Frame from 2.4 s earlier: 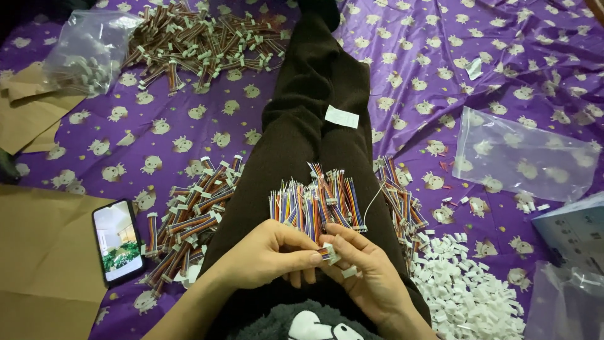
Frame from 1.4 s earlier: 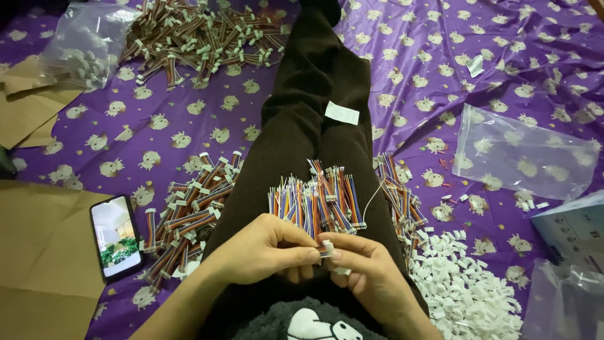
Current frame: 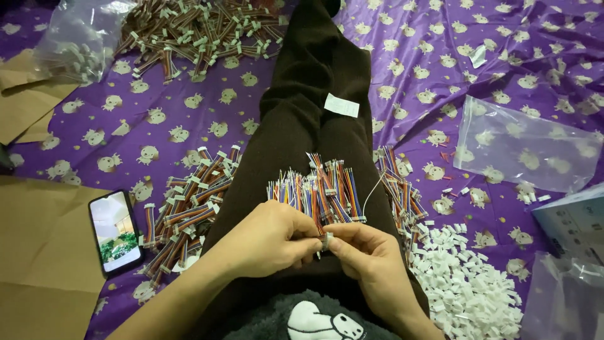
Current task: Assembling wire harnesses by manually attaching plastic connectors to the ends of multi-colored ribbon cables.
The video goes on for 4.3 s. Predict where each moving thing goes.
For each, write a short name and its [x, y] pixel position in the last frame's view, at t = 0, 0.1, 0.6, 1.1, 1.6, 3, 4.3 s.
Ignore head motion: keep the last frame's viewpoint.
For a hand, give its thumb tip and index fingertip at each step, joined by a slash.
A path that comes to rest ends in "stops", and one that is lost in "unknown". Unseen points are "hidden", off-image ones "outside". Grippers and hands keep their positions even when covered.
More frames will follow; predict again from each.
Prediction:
multi-colored ribbon cable: [353, 195] [353, 195] [353, 195] [353, 195] [353, 195] [354, 192] [330, 204]
left hand: [318, 244]/[311, 258] [322, 243]/[315, 259] [321, 241]/[306, 260] [317, 240]/[295, 250] [318, 232]/[307, 241] [332, 231]/[327, 237] [342, 213]/[356, 217]
right hand: [330, 241]/[324, 232] [331, 239]/[325, 230] [330, 238]/[326, 230] [327, 242]/[322, 232] [331, 238]/[326, 227] [358, 220]/[360, 224] [333, 237]/[346, 260]

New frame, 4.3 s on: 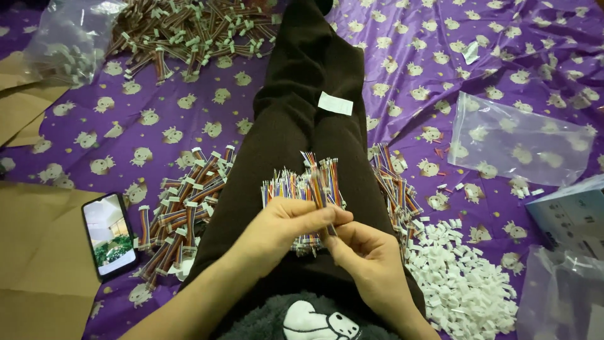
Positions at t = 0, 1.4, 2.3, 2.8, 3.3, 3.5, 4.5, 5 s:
multi-colored ribbon cable: [321, 203] [321, 227] [321, 246] [317, 252] [318, 254] [319, 255] [316, 250] [315, 247]
white plastic connector: hidden [346, 231] [329, 243] [325, 252] [329, 251] [329, 252] [327, 249] [324, 247]
left hand: [332, 213]/[347, 216] [327, 230]/[328, 244] [325, 252]/[328, 266] [320, 258]/[322, 271] [318, 260]/[312, 273] [317, 260]/[310, 273] [317, 257]/[309, 270] [315, 251]/[303, 268]
right hand: [324, 237]/[337, 259] [350, 230]/[338, 202] [334, 241]/[329, 235] [328, 259]/[320, 238] [333, 254]/[326, 246] [332, 257]/[322, 248] [332, 251]/[325, 242] [324, 249]/[320, 243]

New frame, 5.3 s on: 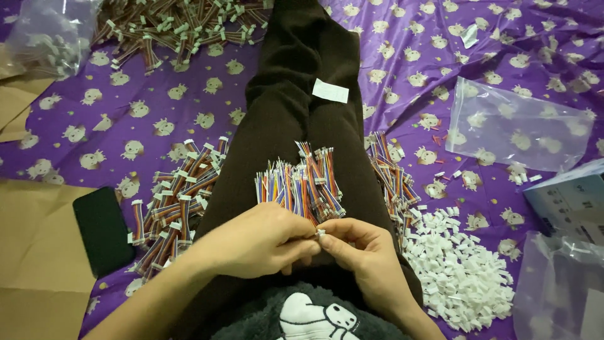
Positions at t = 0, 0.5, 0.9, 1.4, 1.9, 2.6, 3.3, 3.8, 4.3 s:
multi-colored ribbon cable: hidden hidden hidden hidden hidden [317, 191] [324, 190] [308, 213] [307, 256]
left hand: [315, 249]/[296, 261] [314, 241]/[297, 255] [311, 241]/[290, 258] [308, 236]/[291, 248] [314, 234]/[294, 254] [236, 189]/[242, 182] [333, 212]/[343, 214] [314, 190]/[331, 197] [340, 235]/[346, 251]
right hand: [322, 238]/[316, 232] [320, 240]/[315, 235] [321, 238]/[317, 233] [320, 238]/[315, 230] [321, 235]/[315, 227] [321, 197]/[326, 199] [327, 229]/[324, 255] [310, 241]/[333, 270] [337, 213]/[327, 222]

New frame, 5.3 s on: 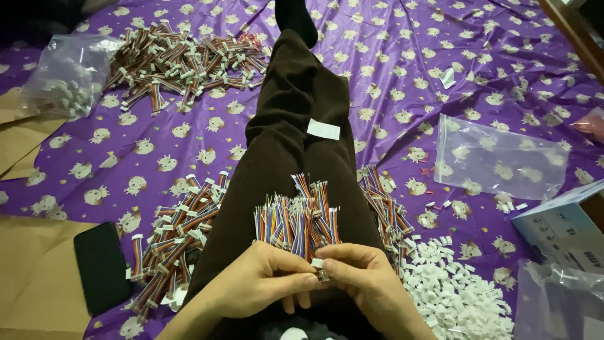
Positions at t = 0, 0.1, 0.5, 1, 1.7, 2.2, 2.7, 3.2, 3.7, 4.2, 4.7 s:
multi-colored ribbon cable: [313, 275] [313, 276] [315, 283] [313, 277] [311, 269] [307, 269] [313, 270] [314, 269] [312, 265] [310, 266] [294, 255]
white plastic connector: [318, 263] [318, 267] [322, 279] [325, 274] [319, 266] [320, 265] [323, 267] [322, 267] [319, 260] [316, 263] [303, 251]
left hand: [317, 280]/[318, 296] [317, 282]/[322, 294] [316, 290]/[314, 303] [315, 283]/[308, 297] [312, 275]/[297, 293] [311, 261]/[296, 288] [313, 264]/[295, 287] [313, 271]/[299, 283] [310, 271]/[294, 290] [307, 264]/[284, 280] [292, 251]/[277, 279]
right hand: [324, 265]/[316, 255] [319, 275]/[312, 264] [321, 282]/[311, 275] [327, 279]/[317, 273] [319, 272]/[316, 264] [322, 269]/[318, 260] [325, 270]/[318, 263] [323, 270]/[318, 262] [318, 265]/[312, 259] [315, 265]/[310, 258] [341, 252]/[334, 242]

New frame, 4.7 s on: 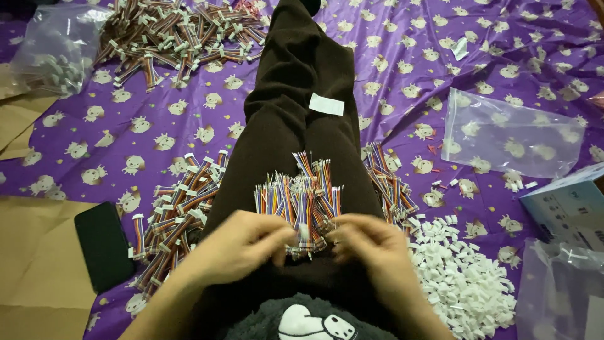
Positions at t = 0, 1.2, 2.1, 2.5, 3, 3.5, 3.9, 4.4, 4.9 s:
multi-colored ribbon cable: hidden hidden [318, 207] [312, 216] [302, 235] [299, 273] [309, 232] [308, 254] [304, 272]
white plastic connector: hidden hidden hidden hidden hidden hidden [331, 227] [313, 243] [310, 260]
handful of white connectors: hidden [478, 256] [352, 258] [342, 259] [348, 264] [349, 254] [349, 247] [349, 256] [350, 266]
left hand: [292, 231]/[277, 259] [349, 252]/[347, 235] [314, 225]/[326, 222] [323, 235]/[337, 231] [308, 216]/[324, 217] [330, 247]/[335, 260] [310, 231]/[302, 253] [313, 257]/[310, 275] [304, 280]/[299, 292]
right hand: [343, 231]/[336, 222] [480, 228]/[479, 237] [331, 236]/[317, 237] [317, 241]/[325, 267] [312, 254]/[307, 268] [328, 225]/[319, 234] [342, 227]/[328, 215] [318, 251]/[308, 241] [311, 265]/[299, 258]

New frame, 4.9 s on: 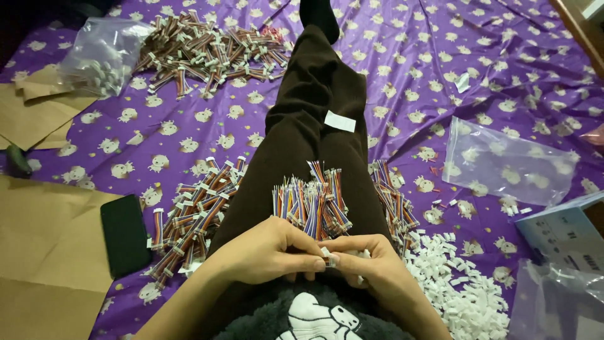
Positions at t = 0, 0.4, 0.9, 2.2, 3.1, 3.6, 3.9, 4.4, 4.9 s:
multi-colored ribbon cable: [321, 262] [312, 256] [309, 256] [310, 248] [304, 253] [308, 253] [309, 251] stops
white plastic connector: [326, 253] [325, 250] [323, 248] [323, 241] [321, 245] stops
handful of white connectors: [361, 261] [362, 262] [359, 263] [358, 262] [352, 254] stops
left hand: [322, 266]/[316, 277] [312, 262]/[304, 274] [311, 260]/[302, 272] [312, 251]/[308, 263] [311, 257]/[300, 267] [310, 255]/[297, 265] [311, 257]/[297, 267] [310, 257]/[300, 268] [308, 250]/[301, 258]
right hand: [327, 256]/[315, 251] [329, 253]/[323, 246] [326, 251]/[319, 243] [329, 244]/[321, 237] [323, 250]/[318, 241] stops

